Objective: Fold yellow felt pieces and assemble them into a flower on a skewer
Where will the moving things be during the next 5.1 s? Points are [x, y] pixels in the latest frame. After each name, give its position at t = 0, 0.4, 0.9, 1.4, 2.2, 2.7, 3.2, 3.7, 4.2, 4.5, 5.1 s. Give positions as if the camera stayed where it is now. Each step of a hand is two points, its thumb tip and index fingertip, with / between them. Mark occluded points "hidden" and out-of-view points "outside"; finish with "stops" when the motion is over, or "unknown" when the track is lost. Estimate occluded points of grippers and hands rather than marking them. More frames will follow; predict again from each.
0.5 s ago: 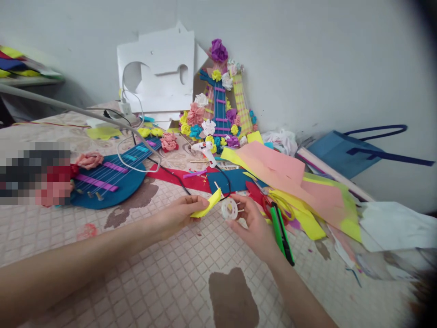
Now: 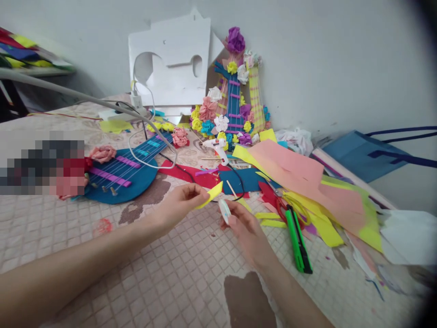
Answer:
folded yellow felt piece: [212, 194] [217, 199] [218, 200] [218, 202] [218, 202] [219, 202] [219, 202] [221, 203] [222, 206] [217, 209] [217, 203]
small clear tape roll: [225, 212] [218, 217] [217, 218] [218, 219] stops
left hand: [211, 196]/[206, 201] [213, 203]/[209, 207] [214, 204]/[210, 207] [215, 205]/[209, 209] [216, 205]/[210, 209] [215, 205]/[210, 209] [216, 206]/[210, 209] [217, 207]/[212, 209] [218, 212]/[216, 209] [213, 213]/[215, 212] [215, 207]/[211, 210]
right hand: [229, 216]/[223, 204] [221, 220]/[216, 213] [220, 218]/[214, 217] [221, 217]/[215, 218] [220, 216]/[215, 219] [220, 216]/[214, 219] [220, 216]/[214, 220] [220, 216]/[216, 222] [221, 215]/[215, 220] [220, 216]/[217, 223] [224, 214]/[216, 214]

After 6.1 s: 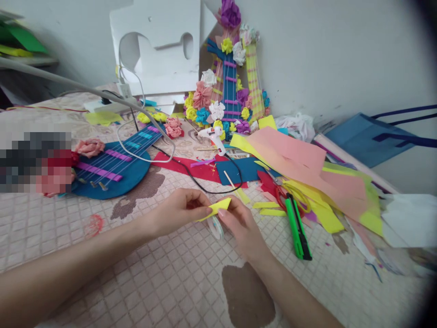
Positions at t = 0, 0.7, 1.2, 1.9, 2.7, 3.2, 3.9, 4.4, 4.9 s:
folded yellow felt piece: [216, 208] [212, 201] [209, 207] [206, 214] [206, 220] [213, 214] [218, 215] [219, 215] [214, 193]
small clear tape roll: [216, 227] [213, 218] [211, 219] [209, 226] [208, 231] [210, 229] [211, 226] [212, 226] [208, 216]
left hand: [216, 211]/[210, 215] [214, 203]/[207, 207] [213, 208]/[208, 214] [211, 213]/[206, 218] [213, 214]/[210, 213] [210, 214]/[214, 216] [210, 214]/[213, 215] [211, 214]/[213, 216] [204, 198]/[203, 202]
right hand: [219, 210]/[218, 209] [218, 212]/[214, 198] [210, 219]/[208, 204] [223, 217]/[215, 211] [219, 223]/[211, 220] [221, 215]/[215, 217] [220, 215]/[217, 219] [222, 215]/[217, 214] [213, 227]/[212, 216]

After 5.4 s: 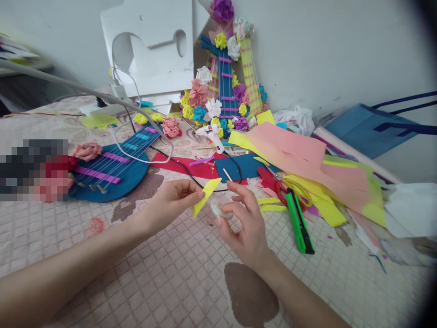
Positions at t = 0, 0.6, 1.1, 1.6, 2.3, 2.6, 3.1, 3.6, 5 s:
folded yellow felt piece: [206, 194] [210, 196] [215, 212] [204, 220] [213, 211] [218, 213] [213, 208] [208, 192] [207, 194]
small clear tape roll: [216, 212] [216, 210] [213, 223] [200, 240] [211, 222] [210, 224] [208, 226] [208, 213] [212, 214]
left hand: [207, 195]/[203, 201] [208, 199]/[205, 203] [216, 211]/[211, 218] [212, 218]/[208, 220] [210, 212]/[214, 213] [211, 212]/[212, 215] [209, 209]/[208, 212] [206, 196]/[205, 202] [209, 198]/[204, 203]
right hand: [221, 218]/[221, 216] [220, 216]/[221, 215] [222, 209]/[226, 191] [223, 221]/[214, 212] [223, 216]/[217, 216] [222, 215]/[216, 216] [222, 214]/[224, 204] [207, 227]/[207, 224] [215, 221]/[220, 226]

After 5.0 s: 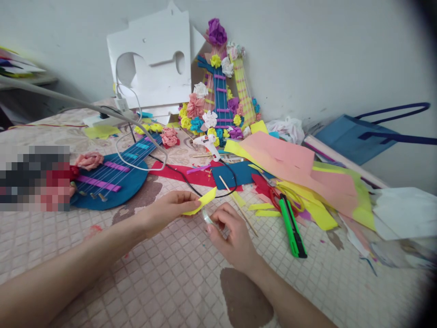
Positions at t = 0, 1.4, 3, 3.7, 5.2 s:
folded yellow felt piece: [203, 200] [205, 196] [204, 201] [204, 203] [206, 209]
small clear tape roll: [208, 220] [206, 217] [193, 219] [194, 217] [194, 225]
green utility knife: [291, 226] [296, 227] [262, 179] stops
scissors with red and yellow handles: [284, 198] [284, 198] [297, 210] [247, 229] [248, 231]
right hand: [211, 226]/[215, 231] [289, 220]/[293, 214] [281, 219]/[281, 206] [253, 241]/[253, 228] [249, 239]/[255, 232]

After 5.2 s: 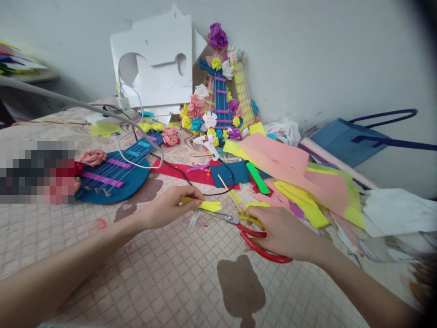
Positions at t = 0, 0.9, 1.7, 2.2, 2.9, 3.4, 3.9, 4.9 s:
folded yellow felt piece: [205, 205] [205, 202] [206, 201] [205, 194] [205, 192] [197, 191] stops
small clear tape roll: [194, 220] [195, 218] [197, 218] [197, 214] [197, 211] [202, 204] [216, 201] [266, 183]
scissors with red and yellow handles: [244, 224] [267, 215] [276, 194] [286, 198] stops
left hand: [202, 202]/[204, 205] [202, 201]/[203, 203] [203, 201]/[203, 203] [201, 195]/[202, 198] [201, 197]/[202, 198] [202, 201]/[198, 196] [202, 199]/[197, 193] [201, 196]/[203, 199]
right hand: [245, 233]/[251, 227] [265, 224]/[262, 214] [262, 196]/[261, 196] [199, 205]/[206, 199] [203, 202]/[205, 204] [211, 201]/[211, 203] [217, 197]/[217, 201] [263, 182]/[263, 181]

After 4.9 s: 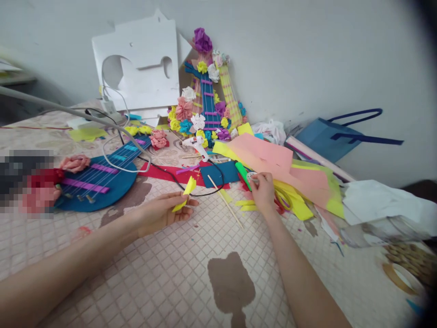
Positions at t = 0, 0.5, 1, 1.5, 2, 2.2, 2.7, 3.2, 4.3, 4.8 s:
folded yellow felt piece: [186, 194] [197, 207] [198, 213] [199, 215] [201, 212] [197, 200] [198, 206] [198, 223] [203, 225] [203, 225]
scissors with red and yellow handles: [276, 200] [276, 200] [276, 200] [276, 200] [276, 200] [276, 200] [276, 200] [276, 200] [280, 197] [269, 208]
left hand: [190, 197]/[191, 200] [195, 212]/[196, 210] [195, 208]/[197, 210] [193, 215]/[199, 213] [192, 209]/[195, 211] [192, 202]/[190, 211] [193, 208]/[192, 215] [194, 212]/[198, 208] [241, 201]/[245, 202] [239, 199]/[242, 196]
right hand: [251, 180]/[251, 179] [212, 207]/[207, 190] [207, 212]/[203, 213] [204, 213]/[205, 215] [211, 203]/[210, 209] [237, 206]/[240, 202] [248, 207]/[250, 209] [246, 204]/[245, 203] [277, 199]/[282, 196] [258, 211]/[263, 208]

